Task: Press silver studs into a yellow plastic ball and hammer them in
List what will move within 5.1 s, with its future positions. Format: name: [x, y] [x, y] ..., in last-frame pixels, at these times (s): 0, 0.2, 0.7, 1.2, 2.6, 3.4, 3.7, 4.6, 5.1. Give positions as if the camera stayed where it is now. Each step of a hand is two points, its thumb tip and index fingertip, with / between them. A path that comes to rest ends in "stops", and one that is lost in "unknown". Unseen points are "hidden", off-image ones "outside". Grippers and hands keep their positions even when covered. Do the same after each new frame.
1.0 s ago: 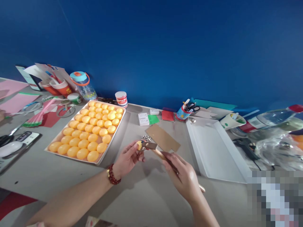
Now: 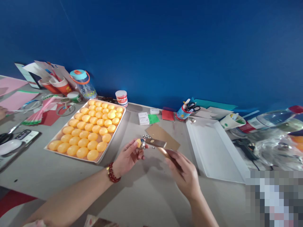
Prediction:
yellow plastic ball with silver studs: [140, 144] [146, 153] [150, 155] [149, 156] [140, 145] [141, 144] [140, 145] stops
wooden-handled hammer: [172, 161] [173, 151] [175, 150] [176, 149] [169, 163] stops
left hand: [139, 142]/[142, 142] [147, 159]/[150, 148] [147, 162]/[154, 156] [148, 163]/[151, 156] [137, 141]/[141, 144] [140, 144]/[143, 139] [142, 146]/[144, 139] [145, 152]/[143, 141] [143, 149]/[143, 139]
right hand: [169, 159]/[164, 153] [173, 154]/[171, 151] [172, 153]/[171, 151] [173, 154]/[172, 151] [166, 162]/[161, 155] [166, 160]/[163, 155] stops

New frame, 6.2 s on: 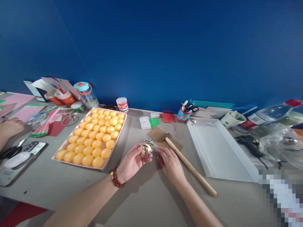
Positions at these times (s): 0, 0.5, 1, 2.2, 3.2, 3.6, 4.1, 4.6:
yellow plastic ball with silver studs: [146, 149] [146, 151] [148, 152] [154, 160] stops
silver stud: [158, 153] [159, 155] [161, 161] [161, 161] [160, 160] stops
left hand: [142, 147]/[146, 146] [141, 146]/[147, 147] [144, 149]/[148, 144] [152, 164]/[156, 155] [154, 167]/[156, 155] stops
right hand: [163, 157]/[155, 149] [163, 157]/[159, 157] [160, 159]/[161, 160] [161, 164]/[162, 166] stops

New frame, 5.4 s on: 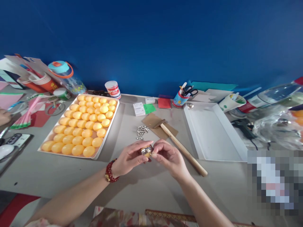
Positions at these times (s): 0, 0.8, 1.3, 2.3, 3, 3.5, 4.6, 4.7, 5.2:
yellow plastic ball with silver studs: [147, 151] [146, 151] [146, 152] [145, 149] [138, 139] [134, 136] stops
wooden-handled hammer: [179, 146] [179, 146] [179, 146] [179, 146] [175, 140] [163, 151] [165, 149] [164, 151] [167, 148]
left hand: [147, 158]/[152, 142] [145, 151]/[152, 148] [146, 153]/[153, 149] [141, 147]/[149, 144] [136, 138]/[142, 133] [132, 133]/[137, 130] [132, 134]/[138, 131] stops
right hand: [153, 155]/[155, 156] [152, 156]/[154, 156] [152, 155]/[154, 157] [162, 150]/[161, 147] [173, 138]/[170, 136] [162, 151]/[159, 150] [163, 150]/[160, 149] [162, 151]/[158, 150] [165, 149]/[162, 148]

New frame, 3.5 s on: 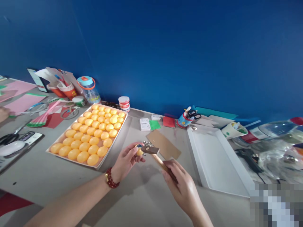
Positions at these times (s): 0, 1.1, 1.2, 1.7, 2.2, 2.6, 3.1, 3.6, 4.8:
yellow plastic ball with silver studs: [139, 151] [140, 151] [140, 152] [142, 151] [139, 154] [139, 153] [141, 155] [142, 155] [149, 168]
left hand: [138, 146]/[142, 145] [138, 148]/[143, 145] [139, 149]/[144, 146] [138, 149]/[143, 145] [138, 151]/[142, 147] [138, 148]/[142, 146] [144, 156]/[147, 151] [144, 157]/[147, 152] [152, 177]/[153, 163]
right hand: [166, 170]/[162, 168] [167, 169]/[163, 167] [165, 170]/[161, 168] [168, 168]/[166, 167] [166, 169]/[163, 168] [166, 168]/[163, 167] [166, 167]/[164, 168] [166, 167]/[164, 168] [163, 165]/[163, 164]

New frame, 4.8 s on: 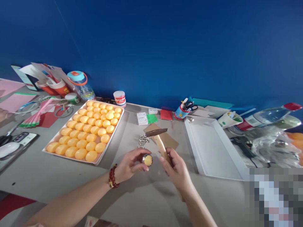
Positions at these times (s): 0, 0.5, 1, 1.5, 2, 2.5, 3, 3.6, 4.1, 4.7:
yellow plastic ball with silver studs: [147, 160] [133, 142] [141, 152] [143, 152] [145, 153] [141, 147] [144, 151] [145, 155] [147, 157] [147, 157]
wooden-handled hammer: [167, 158] [178, 154] [178, 159] stops
silver stud: hidden hidden hidden hidden hidden hidden [156, 149] [151, 159] stops
left hand: [150, 169]/[151, 156] [136, 141]/[136, 137] [143, 155]/[143, 144] [146, 159]/[146, 145] [146, 160]/[147, 147] [144, 151]/[144, 142] [146, 154]/[147, 146] [147, 162]/[150, 150] stops
right hand: [161, 156]/[161, 156] [177, 154]/[172, 144] [148, 161]/[142, 151] [153, 157]/[146, 150] [155, 154]/[151, 155] [158, 154]/[153, 154] [159, 152]/[156, 152] [154, 161]/[154, 162] stops

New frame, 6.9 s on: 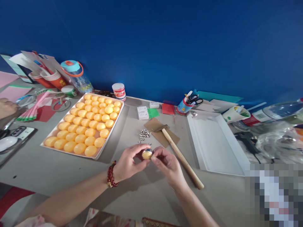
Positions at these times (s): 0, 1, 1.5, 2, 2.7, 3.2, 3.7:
yellow plastic ball with silver studs: [147, 154] [147, 153] [145, 148] [139, 137] stops
wooden-handled hammer: [179, 154] [179, 154] [179, 153] [170, 152] [167, 153] stops
left hand: [148, 160]/[150, 148] [150, 160]/[151, 147] [145, 154]/[148, 142] [143, 141]/[143, 133] stops
right hand: [153, 157]/[155, 159] [158, 155]/[156, 152] [176, 145]/[172, 138] [169, 153]/[165, 149] [165, 154]/[159, 148] stops

